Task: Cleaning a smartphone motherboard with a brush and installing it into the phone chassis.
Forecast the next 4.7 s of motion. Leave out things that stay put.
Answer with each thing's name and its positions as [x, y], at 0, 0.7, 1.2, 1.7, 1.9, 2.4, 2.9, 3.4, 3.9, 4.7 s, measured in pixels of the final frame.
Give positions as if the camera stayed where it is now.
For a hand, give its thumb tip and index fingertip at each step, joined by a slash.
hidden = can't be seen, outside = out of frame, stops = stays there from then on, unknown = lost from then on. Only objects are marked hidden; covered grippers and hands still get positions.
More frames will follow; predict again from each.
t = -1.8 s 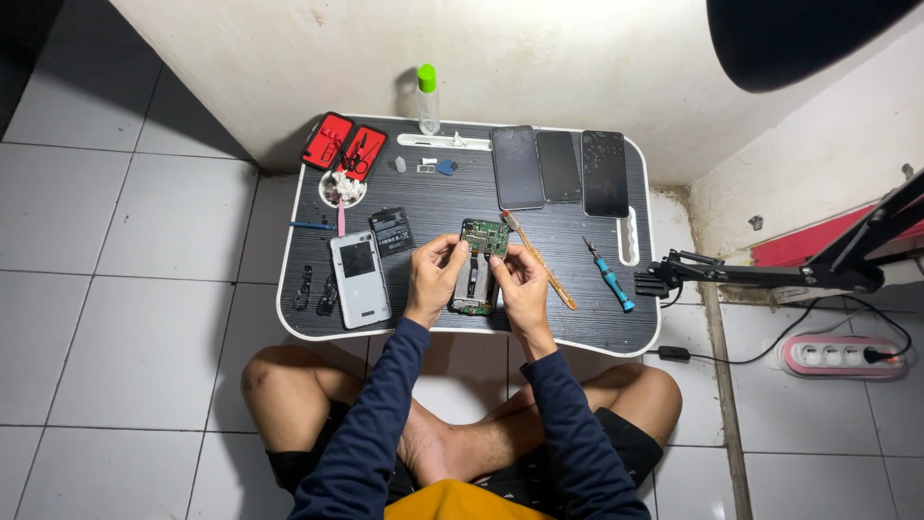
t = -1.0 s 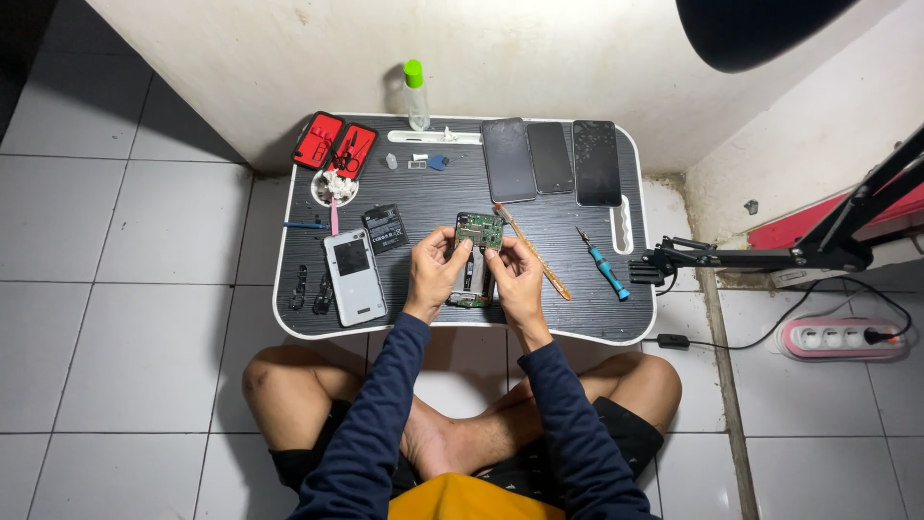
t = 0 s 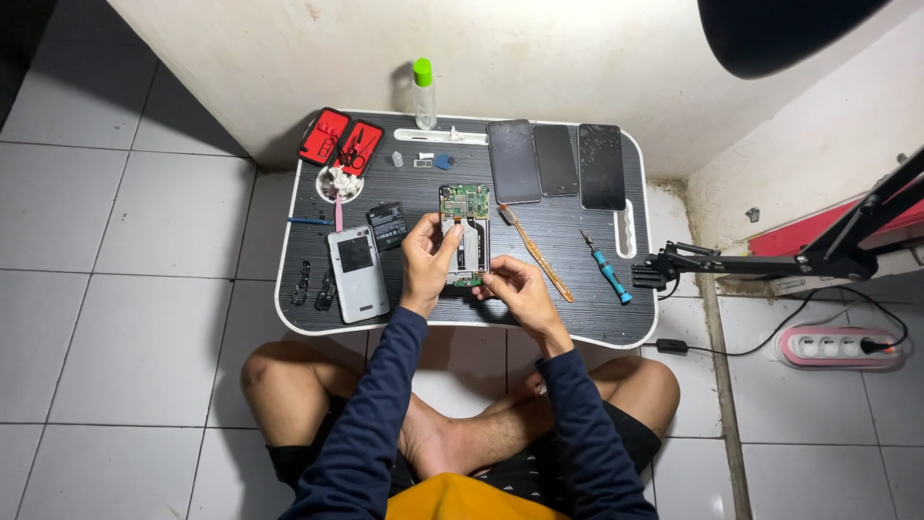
left hand: [459, 226]/[457, 219] [464, 224]/[461, 219] [464, 224]/[461, 219] [463, 225]/[460, 218] [463, 224]/[460, 219] [462, 229]/[466, 219] [480, 235]/[483, 218] [476, 226]/[479, 236] [473, 214]/[479, 235] [418, 221]/[473, 219]

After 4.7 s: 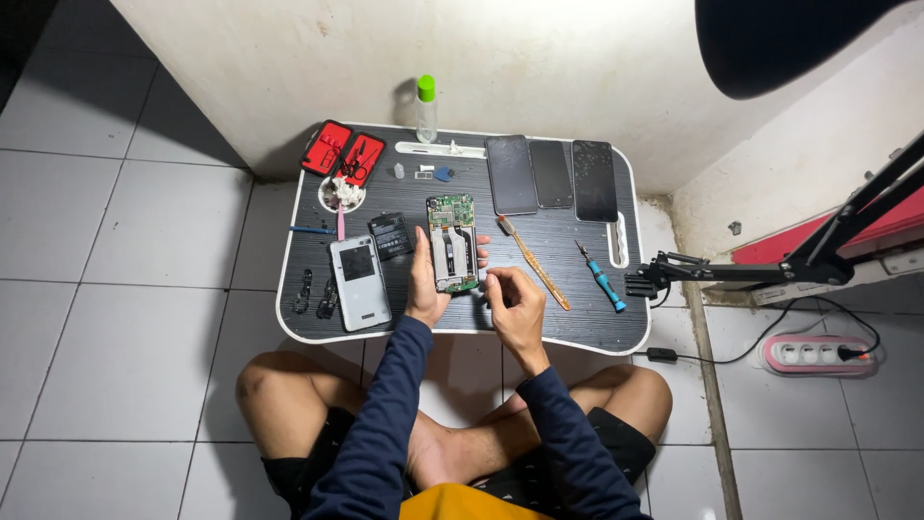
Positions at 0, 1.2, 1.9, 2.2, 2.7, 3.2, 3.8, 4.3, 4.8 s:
right hand: [490, 275]/[486, 271] [547, 274]/[556, 258] [546, 274]/[549, 264] [546, 274]/[548, 265] [546, 274]/[547, 265] [545, 275]/[547, 266] [545, 276]/[546, 267] [462, 219]/[461, 209] [541, 259]/[548, 251]

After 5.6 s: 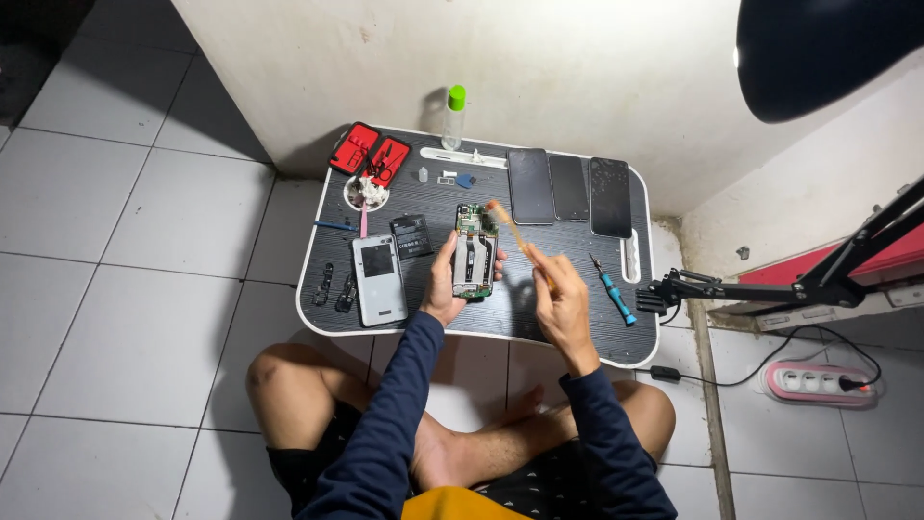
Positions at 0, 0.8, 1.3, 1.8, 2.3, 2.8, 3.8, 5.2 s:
orange toothbrush: [524, 246] [519, 243] [506, 255] [531, 262] [517, 260] [528, 243] [540, 250] [511, 252]
right hand: [539, 272]/[530, 251] [532, 267]/[521, 247] [520, 285]/[509, 262] [542, 281]/[532, 260] [535, 279]/[521, 265] [546, 260]/[533, 247] [559, 266]/[545, 256] [529, 270]/[518, 260]

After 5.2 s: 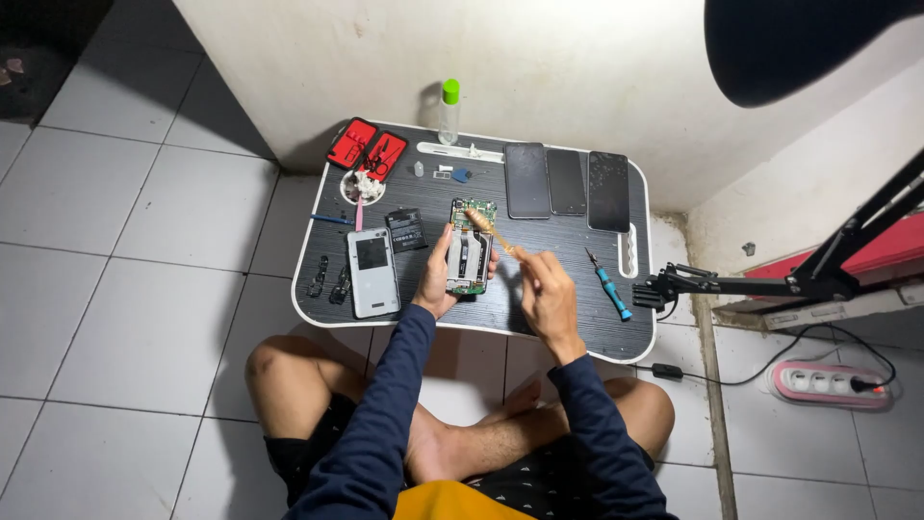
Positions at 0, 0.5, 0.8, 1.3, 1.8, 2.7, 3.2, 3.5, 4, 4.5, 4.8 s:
orange toothbrush: [510, 248] [521, 243] [509, 253] [544, 254] [538, 260] [532, 266] [536, 271] stops
blue precision screwdriver: [609, 285] [609, 285] [609, 285] [609, 285] [609, 285] [609, 285] [609, 285] [609, 285] [610, 289] [597, 294] [592, 295]
right hand: [527, 267]/[517, 256] [535, 263]/[526, 250] [523, 273]/[515, 262] [551, 274]/[546, 260] [546, 280]/[541, 269] [536, 279]/[536, 273] [536, 282]/[537, 274] [545, 286]/[553, 271] [606, 302]/[619, 290] [597, 305]/[602, 296] [591, 299]/[594, 294]

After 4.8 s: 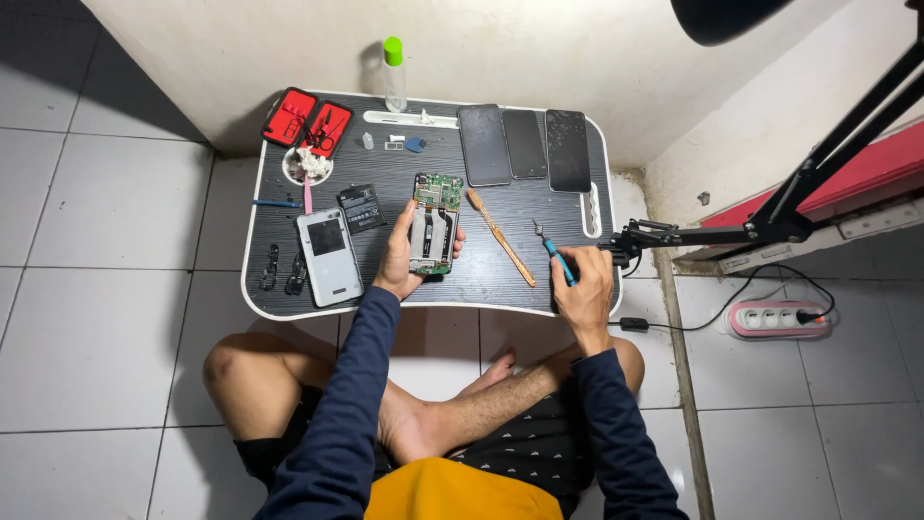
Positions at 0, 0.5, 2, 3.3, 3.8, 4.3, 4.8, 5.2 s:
blue precision screwdriver: [556, 256] [550, 259] [555, 257] [548, 255] [547, 256] [560, 238] [551, 238] [551, 239]
right hand: [556, 259]/[558, 254] [551, 262]/[553, 259] [556, 258]/[555, 250] [551, 258]/[548, 245] [547, 260]/[554, 246] [559, 238]/[564, 232] [544, 244]/[556, 230] [544, 243]/[559, 226]

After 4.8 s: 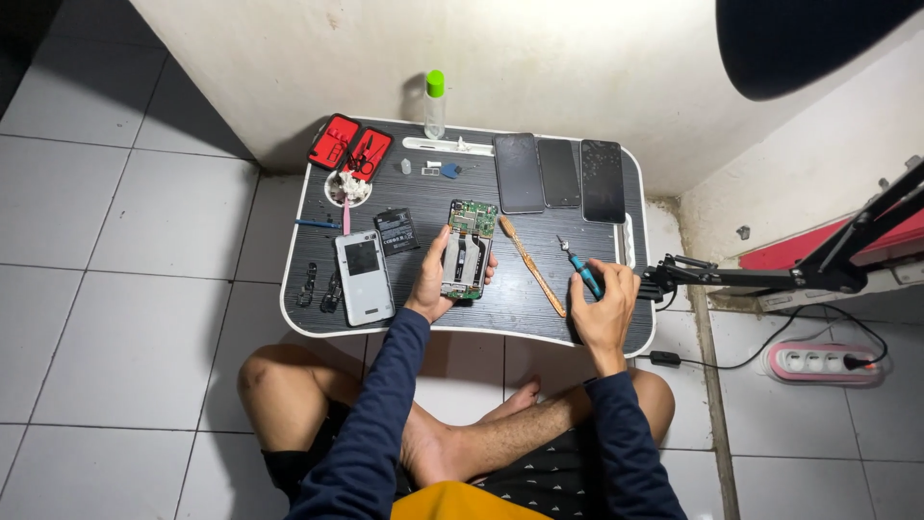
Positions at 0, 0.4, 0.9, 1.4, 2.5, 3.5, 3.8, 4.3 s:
right hand: [574, 276]/[587, 262] [575, 276]/[591, 259] [580, 272]/[602, 254] [384, 317]/[371, 301] [348, 340]/[348, 324] [353, 336]/[354, 323] stops

